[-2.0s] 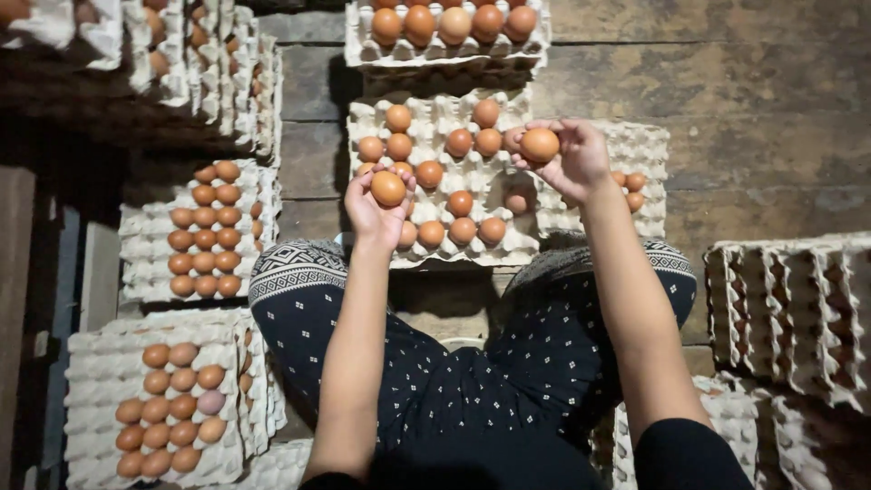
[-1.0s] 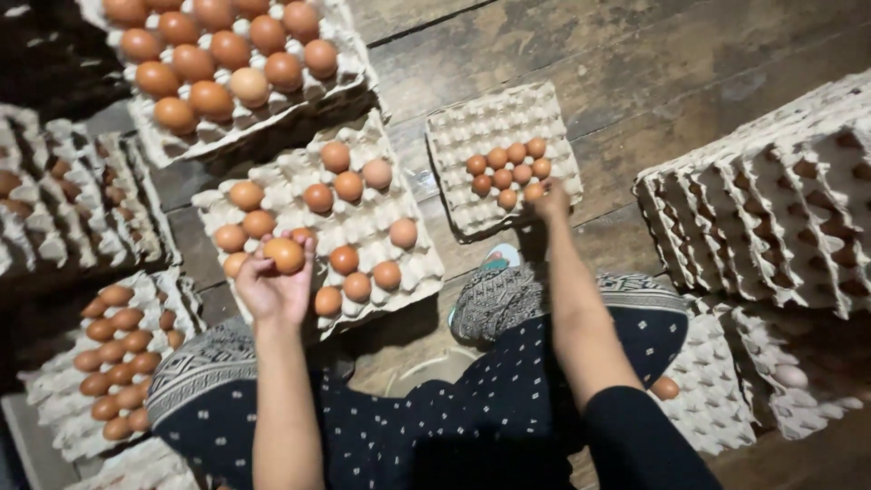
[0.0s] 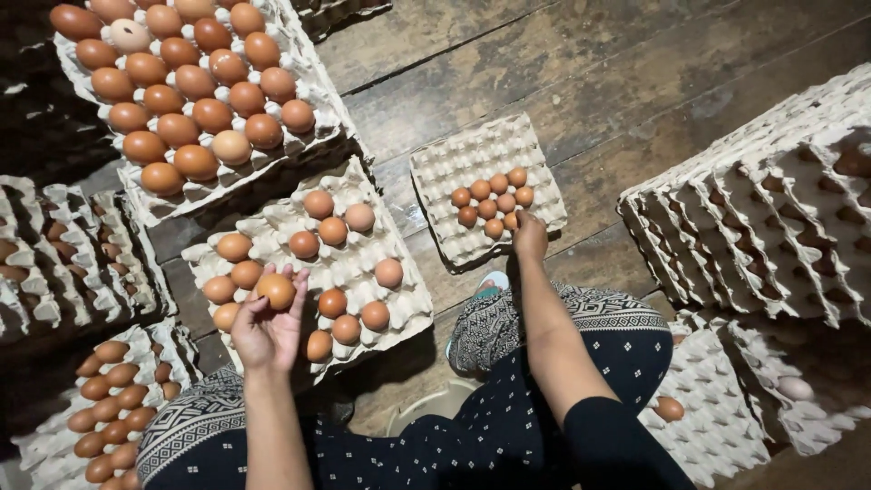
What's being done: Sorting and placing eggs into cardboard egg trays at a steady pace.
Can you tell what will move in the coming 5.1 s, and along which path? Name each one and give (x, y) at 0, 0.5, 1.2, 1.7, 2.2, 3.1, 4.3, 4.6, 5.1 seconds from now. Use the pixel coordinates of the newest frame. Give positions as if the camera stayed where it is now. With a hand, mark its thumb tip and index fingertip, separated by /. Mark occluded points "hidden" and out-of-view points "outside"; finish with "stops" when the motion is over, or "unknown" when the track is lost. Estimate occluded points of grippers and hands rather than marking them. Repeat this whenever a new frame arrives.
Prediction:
brown egg: (275, 291) (282, 290) (445, 236) (505, 216) (579, 177) (547, 203) (548, 190) (548, 188) (533, 189)
left hand: (265, 301)/(269, 266) (264, 293)/(277, 262) (420, 217)/(425, 215) (486, 229)/(491, 197) (448, 294)/(457, 280) (448, 299)/(456, 294) (456, 303)/(458, 295) (454, 303)/(458, 297) (436, 339)/(433, 330)
right hand: (513, 228)/(515, 212) (515, 222)/(513, 215) (458, 229)/(445, 250) (495, 206)/(490, 187) (559, 181)/(569, 156) (539, 210)/(555, 194) (545, 202)/(550, 185) (540, 201)/(560, 181) (482, 160)/(480, 139)

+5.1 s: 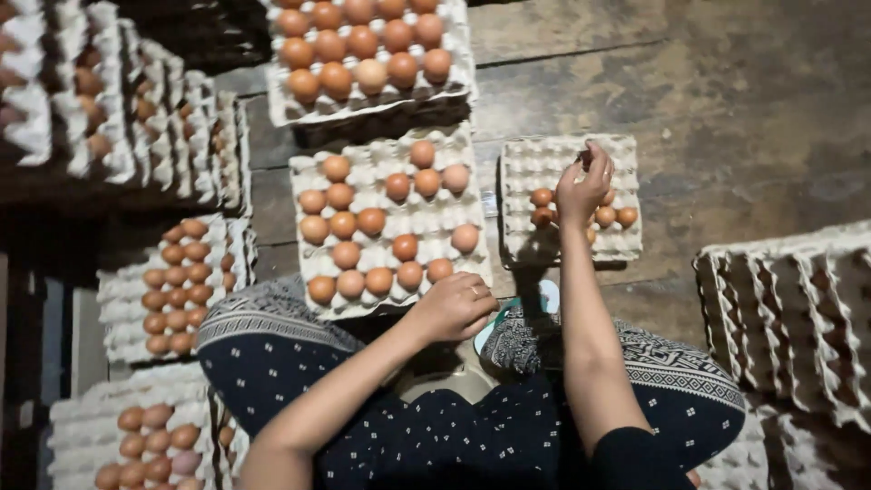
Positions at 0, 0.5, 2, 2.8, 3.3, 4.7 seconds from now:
pale pinkish egg: (456, 178) (456, 178) (456, 178) (456, 178) (456, 167) (595, 189)
brown egg: (380, 280) (380, 280) (380, 280) (394, 272) (359, 243) (372, 220)
left hand: (487, 312)/(486, 304) (273, 208)/(281, 196) (334, 290)/(324, 260) (390, 292)/(387, 259) (373, 257)/(366, 227) (361, 189)/(369, 197)
right hand: (580, 163)/(587, 142) (556, 70)/(550, 50) (460, 247)/(445, 212) (474, 210)/(468, 180) (470, 190)/(461, 161) (612, 175)/(602, 176)

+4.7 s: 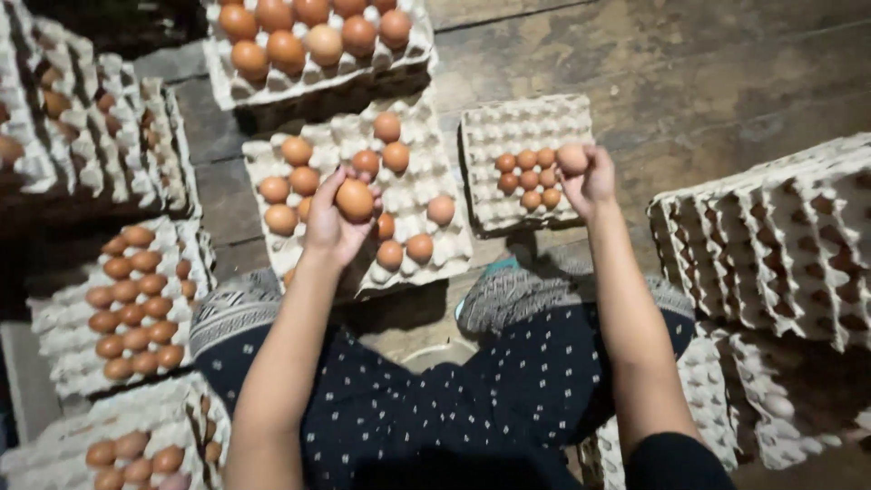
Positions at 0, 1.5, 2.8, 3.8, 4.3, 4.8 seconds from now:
pale pinkish egg: (572, 159) (530, 150) stops
brown egg: (354, 200) (342, 168) (371, 190) (447, 187) (440, 193) (433, 199)
brown egg: (386, 127) (386, 127) (452, 182) (463, 221) (415, 200) (409, 207)
left hand: (340, 169)/(349, 177) (313, 142)/(337, 140) (349, 176)/(364, 157) (323, 177)/(299, 161) (335, 210)/(327, 186) (359, 236)/(355, 204)
right hand: (586, 146)/(577, 147) (528, 149)/(539, 148) (451, 172)/(446, 168) (450, 196)/(448, 176) (424, 222)/(419, 199) (413, 204)/(406, 187)

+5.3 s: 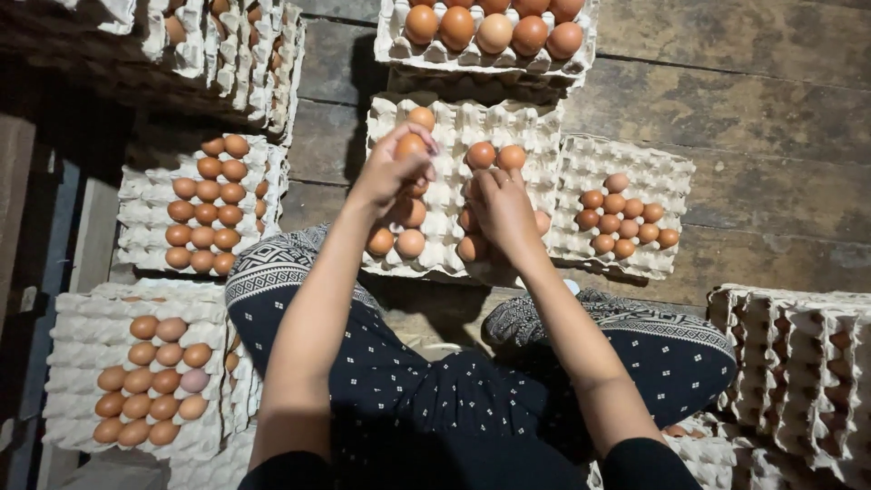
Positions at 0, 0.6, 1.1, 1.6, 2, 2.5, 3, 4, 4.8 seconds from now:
reddish-brown egg: (411, 147) (327, 156) (339, 171) (380, 176) (451, 187) (513, 207) (617, 165) (598, 180) (604, 177)
brown egg: (411, 212) (411, 212) (411, 213) (460, 228) (473, 244) (507, 254) (628, 191) hidden (615, 247)
left hand: (429, 153)/(426, 136) (295, 118)/(309, 137) (315, 134)/(320, 135) (364, 144)/(365, 139) (437, 148)/(431, 149) (523, 164)/(518, 154) (498, 148)/(498, 141) (482, 178)/(481, 143) (489, 160)/(494, 136)
right hand: (471, 207)/(472, 178) (418, 218)/(425, 195) (407, 229)/(415, 203) (453, 202)/(445, 210) (479, 202)/(459, 201) (513, 222)/(513, 196) (608, 170)/(633, 165) (609, 178)/(609, 182) (642, 237)/(631, 232)

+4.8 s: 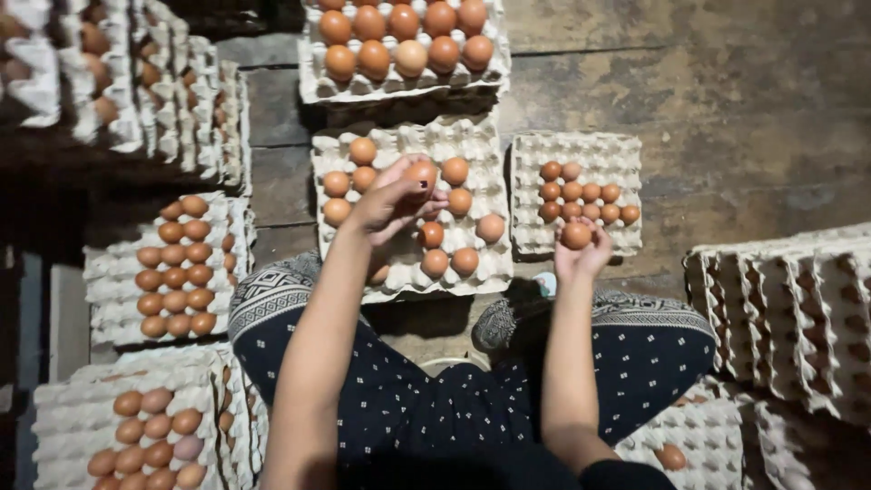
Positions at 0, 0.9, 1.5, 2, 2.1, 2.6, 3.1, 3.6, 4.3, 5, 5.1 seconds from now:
brown egg: (576, 235) (446, 288) (424, 305) (490, 301) (500, 301) (529, 263) (551, 235) (567, 214) (573, 198) stops
reddish-brown egg: (421, 176) (348, 214) (400, 252) (495, 270) (513, 266) (559, 213) (533, 204) (531, 198) (531, 198) (547, 183) (549, 181)
orange-brown egg: (350, 277) (350, 277) (350, 277) (350, 277) (350, 277) (350, 277) (350, 277) hidden hidden hidden (351, 254)
left hand: (424, 183)/(426, 159) (330, 195)/(349, 181) (401, 240)/(400, 233) (502, 278)/(510, 264) (510, 287)/(516, 274) (489, 262)/(498, 231) (420, 229)/(410, 199) (383, 231)/(374, 204) (378, 272)/(375, 238) (383, 282)/(379, 251) (381, 279)/(376, 249)
right hand: (599, 221)/(588, 218) (451, 261)/(442, 275) (420, 272)/(415, 258) (511, 270)/(495, 254) (521, 269)/(503, 258) (544, 223)/(566, 208) (524, 214)/(533, 202) (583, 193)/(577, 195) (576, 175)/(585, 177) (533, 204)/(530, 200) (533, 202)/(534, 197)

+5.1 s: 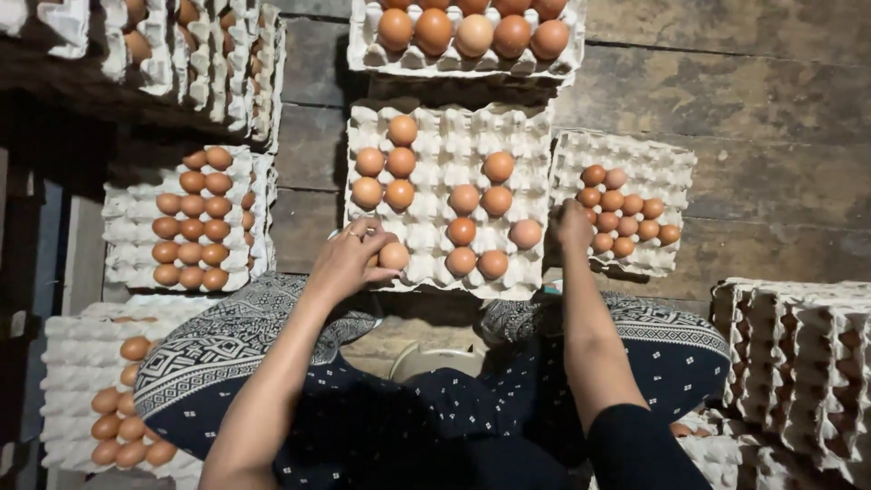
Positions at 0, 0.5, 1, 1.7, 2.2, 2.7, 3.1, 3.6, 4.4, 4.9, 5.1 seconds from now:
brown egg: (608, 216) (609, 215) (559, 251) (397, 262) (266, 229) (242, 237) (225, 243) (208, 249) (208, 249) hidden hidden
reddish-brown egg: (589, 198) (612, 189) (556, 216) (360, 236) (211, 223) (236, 237) (232, 232) (226, 227) hidden hidden hidden
orange-brown egg: (367, 245) (343, 246) (335, 261) (183, 222) (77, 299) outside outside outside (17, 445) (46, 425) (58, 416)
pale tan egg: (393, 256) (330, 206) (314, 232) (125, 195) (25, 310) outside outside outside outside (18, 389) (17, 395)
left hand: (394, 274)/(394, 241) (307, 202)/(349, 210) (291, 221)/(335, 220) (116, 198)/(166, 195) (7, 320)/(61, 294) outside/(3, 442) outside outside/(9, 446) (5, 480)/(32, 421) (87, 359)/(105, 342) (63, 382)/(73, 352)
right hand: (562, 212)/(564, 207) (625, 190)/(621, 203) (581, 224)/(568, 204) (391, 229)/(383, 194) (241, 212)/(238, 197) (248, 238)/(249, 221) (232, 229)/(246, 223) (234, 215)/(238, 214) (201, 207)/(194, 205) (43, 402)/outside (55, 402)/(8, 383)

